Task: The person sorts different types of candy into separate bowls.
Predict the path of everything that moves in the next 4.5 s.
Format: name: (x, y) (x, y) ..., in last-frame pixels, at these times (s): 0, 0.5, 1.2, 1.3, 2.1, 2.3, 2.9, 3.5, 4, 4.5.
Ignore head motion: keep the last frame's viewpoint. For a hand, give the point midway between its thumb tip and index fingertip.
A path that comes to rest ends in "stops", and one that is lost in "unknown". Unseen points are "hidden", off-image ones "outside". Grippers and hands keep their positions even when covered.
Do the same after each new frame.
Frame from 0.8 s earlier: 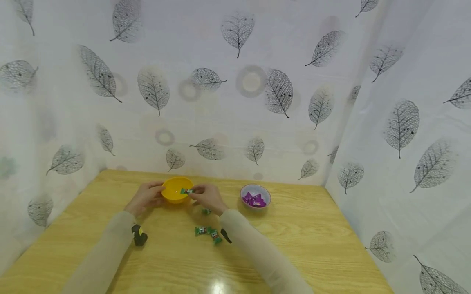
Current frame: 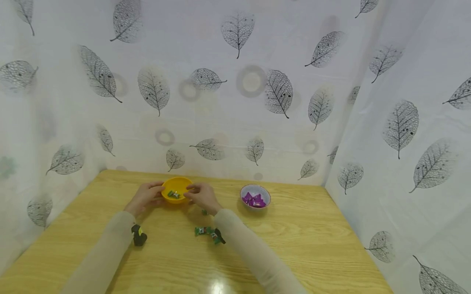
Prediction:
green wrapped candy: (205, 212) (205, 212) (205, 212) (205, 212) (205, 212) (205, 212) (209, 210) (209, 210) (205, 205) (197, 196)
right hand: (184, 192) (189, 195) (207, 202) (210, 203) (214, 210) (213, 209) (209, 212) (209, 211) (207, 207) (198, 199)

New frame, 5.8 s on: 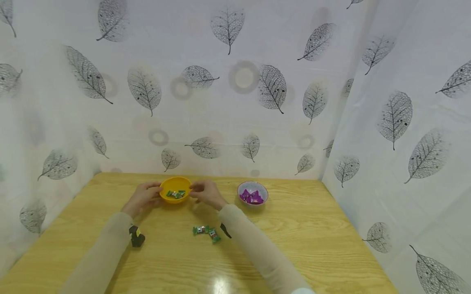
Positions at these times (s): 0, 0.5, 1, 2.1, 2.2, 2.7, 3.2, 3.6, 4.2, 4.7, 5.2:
green wrapped candy: (214, 235) (214, 235) (214, 235) (214, 235) (214, 235) (214, 236) (214, 234) (214, 234) (213, 231) (201, 216) (191, 198)
right hand: (188, 192) (192, 196) (198, 206) (211, 231) (212, 234) (213, 239) (213, 237) (214, 235) (213, 231) (203, 215) (194, 198)

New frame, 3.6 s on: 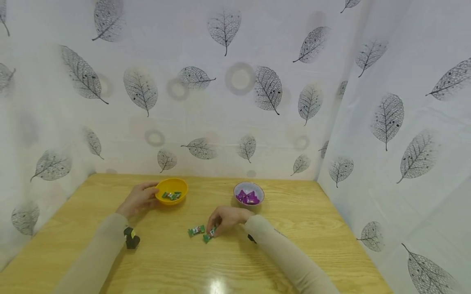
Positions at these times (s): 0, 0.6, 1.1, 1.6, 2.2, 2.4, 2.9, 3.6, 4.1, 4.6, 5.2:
green wrapped candy: (210, 234) (209, 232) (197, 217) (187, 198) (176, 192) (176, 190) (173, 195) hidden hidden hidden hidden
right hand: (210, 236) (210, 232) (200, 215) (191, 198) (180, 192) (178, 190) (178, 191) (188, 194) (195, 209) (200, 227) (198, 232)

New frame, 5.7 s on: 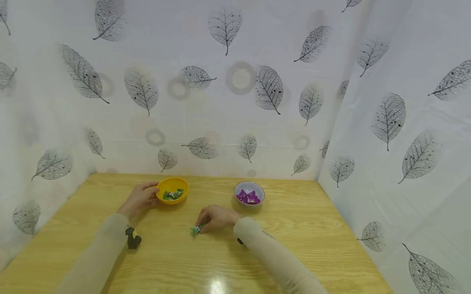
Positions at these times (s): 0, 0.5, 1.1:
green wrapped candy: (197, 229) (196, 217) (187, 198)
right hand: (197, 230) (195, 221) (186, 201)

